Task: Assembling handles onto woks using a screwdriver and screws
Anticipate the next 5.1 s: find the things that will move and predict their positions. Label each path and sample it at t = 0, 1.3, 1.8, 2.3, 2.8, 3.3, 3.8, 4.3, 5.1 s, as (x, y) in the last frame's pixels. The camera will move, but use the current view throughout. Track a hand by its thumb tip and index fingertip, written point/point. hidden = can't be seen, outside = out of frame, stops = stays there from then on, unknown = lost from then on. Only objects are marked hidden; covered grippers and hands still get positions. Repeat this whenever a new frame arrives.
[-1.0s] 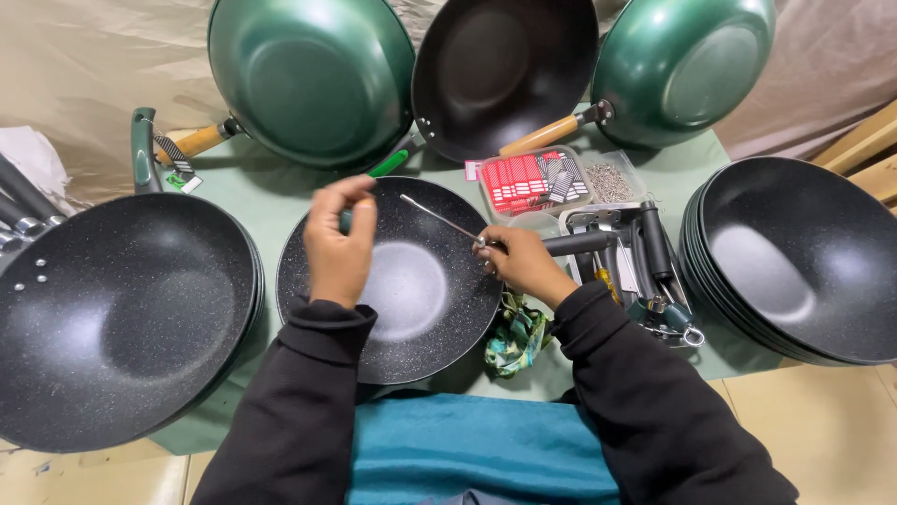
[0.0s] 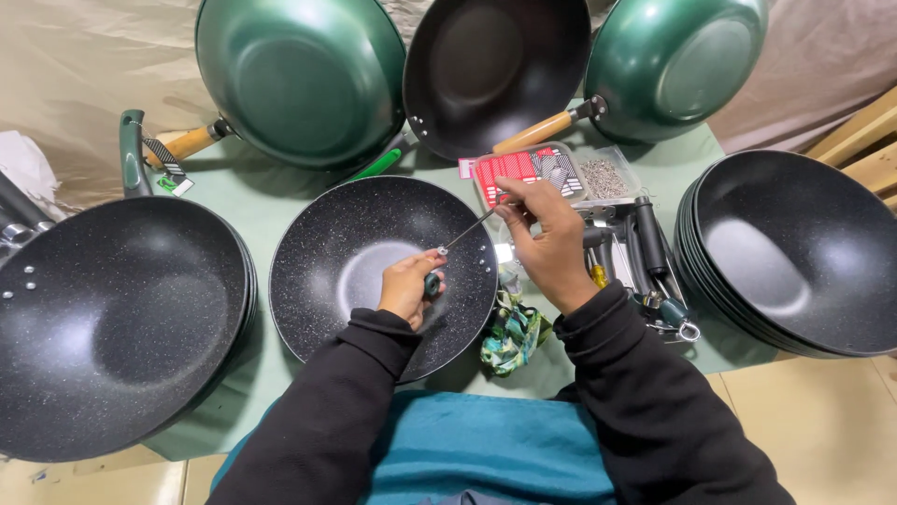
long metal eye bolt: (474, 227) (427, 224) (409, 214) (407, 212) (403, 230) (403, 210) (398, 214) (412, 214) (543, 213)
dark green handle end cap: (432, 283) (371, 237) (351, 226) (328, 201) (333, 202) (436, 239) (438, 241) (443, 239) hidden
left hand: (436, 259)/(437, 254) (378, 209)/(397, 185) (366, 202)/(364, 173) (301, 190)/(306, 185) (327, 186)/(303, 178) (455, 255)/(401, 193) (419, 227)/(417, 223) (425, 222)/(428, 220) (486, 233)/(471, 211)
right hand: (496, 204)/(496, 180) (442, 260)/(431, 252) (445, 259)/(433, 248) (460, 250)/(448, 237) (458, 258)/(444, 247) (449, 254)/(440, 233) (453, 257)/(440, 231) (440, 255)/(438, 220) (568, 225)/(556, 211)

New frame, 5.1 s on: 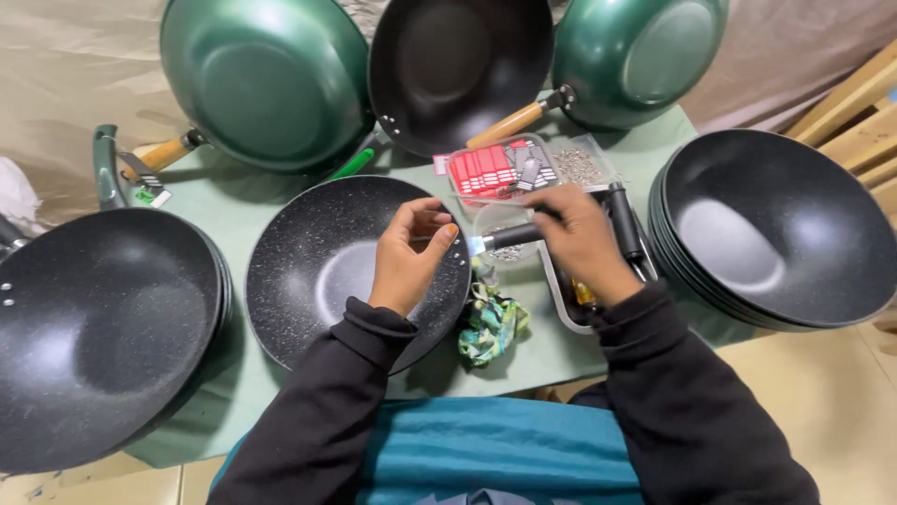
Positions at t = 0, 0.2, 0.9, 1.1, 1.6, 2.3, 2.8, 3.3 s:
long metal eye bolt: (512, 205) (570, 192) (617, 217) (600, 220) hidden hidden hidden (603, 215)
dark green handle end cap: hidden hidden (665, 205) (637, 207) (580, 217) stops
left hand: (454, 227)/(439, 206) (471, 236)/(460, 217) (496, 255)/(488, 223) (493, 255)/(489, 229) stops
right hand: (537, 216)/(524, 202) (610, 210)/(604, 200) (659, 222)/(652, 215) (628, 221)/(622, 216) (575, 232)/(571, 202) (576, 235)/(572, 208) (569, 237)/(568, 210) (599, 227)/(584, 205)

